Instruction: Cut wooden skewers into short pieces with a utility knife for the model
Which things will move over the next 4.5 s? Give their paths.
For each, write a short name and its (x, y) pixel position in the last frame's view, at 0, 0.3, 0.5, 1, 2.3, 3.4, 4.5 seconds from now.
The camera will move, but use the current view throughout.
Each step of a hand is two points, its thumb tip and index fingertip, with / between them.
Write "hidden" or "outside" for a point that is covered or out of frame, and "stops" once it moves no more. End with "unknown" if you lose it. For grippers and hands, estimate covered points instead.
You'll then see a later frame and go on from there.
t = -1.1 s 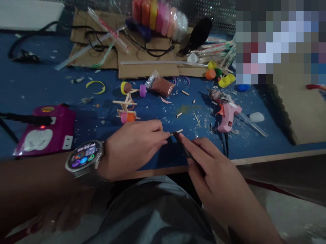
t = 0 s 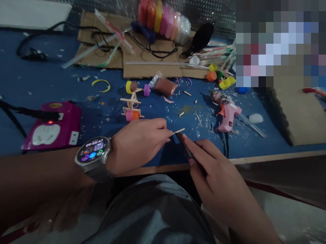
red and black utility knife: (192, 156) (192, 156) (192, 156) (190, 155) (185, 154) (182, 151) (180, 150)
left hand: (166, 138)/(170, 135) (166, 138)/(170, 136) (167, 138)/(170, 135) (170, 153)/(168, 138) (174, 163)/(167, 141) (172, 164)/(162, 143) (159, 148)/(162, 145)
right hand: (195, 161)/(180, 136) (195, 161)/(181, 136) (195, 161)/(182, 136) (193, 161)/(180, 137) (190, 163)/(179, 139) (186, 163)/(176, 139) (184, 154)/(174, 133)

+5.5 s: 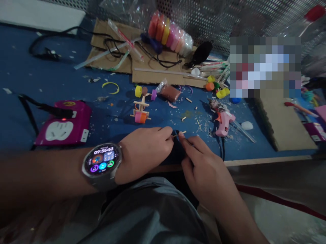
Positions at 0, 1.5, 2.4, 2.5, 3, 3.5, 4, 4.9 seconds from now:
left hand: (174, 159)/(167, 144) (156, 151)/(167, 144) (159, 149)/(166, 144) (159, 147)/(166, 144) (163, 147)/(166, 145) (162, 145)/(166, 143) (162, 146)/(167, 143) (164, 148)/(168, 144)

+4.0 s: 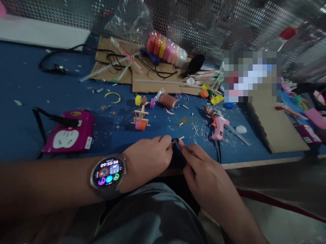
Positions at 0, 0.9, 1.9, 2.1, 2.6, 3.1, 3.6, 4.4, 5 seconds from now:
red and black utility knife: (182, 155) (184, 156) (216, 165) (209, 153) (203, 141) (192, 125) stops
long wooden skewer: (174, 142) (175, 141) (175, 141) (176, 141) (170, 143) (171, 142) (173, 144) (179, 153) (182, 156)
left hand: (162, 151)/(167, 148) (164, 152)/(168, 148) (162, 155)/(166, 151) (163, 151)/(170, 143) (163, 146)/(161, 147) (167, 145)/(163, 145) (160, 146)/(160, 151) (161, 153)/(165, 160) (170, 153)/(164, 165)
right hand: (188, 160)/(177, 143) (189, 161)/(176, 143) (211, 162)/(202, 142) (206, 150)/(199, 131) (197, 138)/(189, 130) (184, 142)/(179, 145) (178, 147)/(184, 159) (188, 159)/(201, 163) (190, 159)/(205, 165)

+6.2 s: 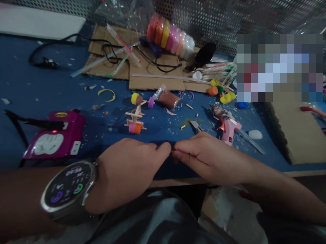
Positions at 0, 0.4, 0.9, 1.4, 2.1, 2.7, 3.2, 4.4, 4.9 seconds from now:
long wooden skewer: (172, 150) (170, 147) (170, 143) (159, 142) (160, 142) (160, 142) (159, 141) (166, 151) (169, 150)
short wooden skewer piece: hidden hidden (181, 141) (183, 139) (179, 147) (179, 145) (178, 142) (178, 137) hidden
left hand: (148, 160)/(158, 162) (151, 160)/(158, 159) (174, 143)/(169, 164) (173, 144)/(169, 152) (178, 145)/(174, 151) (187, 149)/(169, 156) (177, 142)/(167, 154) (173, 156)/(174, 136) (177, 156)/(177, 132)
right hand: (172, 154)/(183, 166) (175, 151)/(182, 162) (179, 145)/(178, 155) (179, 145)/(179, 154) (175, 155)/(185, 164) (169, 156)/(178, 151) (171, 149)/(177, 143) (175, 140)/(176, 138) (180, 139)/(180, 141)

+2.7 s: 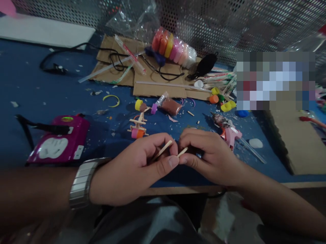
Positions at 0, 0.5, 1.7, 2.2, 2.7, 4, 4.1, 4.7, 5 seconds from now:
red and black utility knife: (200, 136) (200, 136) (200, 136) (200, 136) (200, 136) (200, 136) (200, 136) (203, 153) (216, 164)
long wooden skewer: (163, 149) (162, 148) (168, 158) (171, 157) (187, 119) (179, 126) stops
short wooden skewer piece: (182, 152) (181, 150) (180, 144) hidden hidden (174, 146) (171, 155) (168, 161) (162, 160)
left hand: (190, 158)/(172, 163) (180, 150)/(170, 161) (175, 163)/(176, 143) (180, 163)/(179, 139) (181, 178)/(176, 131) (181, 162)/(185, 144) (184, 161)/(186, 157) (172, 169)/(155, 166) (164, 164)/(152, 162)
right hand: (172, 164)/(180, 159) (174, 157)/(180, 151) (178, 147)/(179, 145) (183, 147)/(182, 148) (201, 108)/(199, 110) (177, 148)/(171, 144) (179, 158)/(176, 157) (197, 148)/(195, 141) (208, 159)/(202, 145)

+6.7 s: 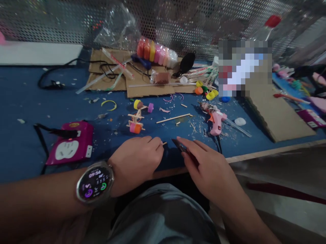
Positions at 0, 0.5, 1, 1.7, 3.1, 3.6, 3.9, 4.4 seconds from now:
red and black utility knife: (190, 157) (181, 157) (178, 157) (174, 158) (173, 158) (178, 159) (175, 159) (182, 158)
left hand: (156, 157)/(157, 153) (156, 153)/(158, 150) (155, 154)/(158, 150) (161, 158)/(157, 153) (156, 154)/(159, 152) (155, 155)/(158, 150) (157, 155)/(160, 149) (151, 152)/(157, 146)
right hand: (187, 152)/(176, 138) (179, 154)/(170, 142) (178, 154)/(168, 142) (179, 159)/(168, 146) (175, 159)/(166, 150) (175, 154)/(167, 145) (173, 153)/(164, 150) (178, 153)/(168, 143)

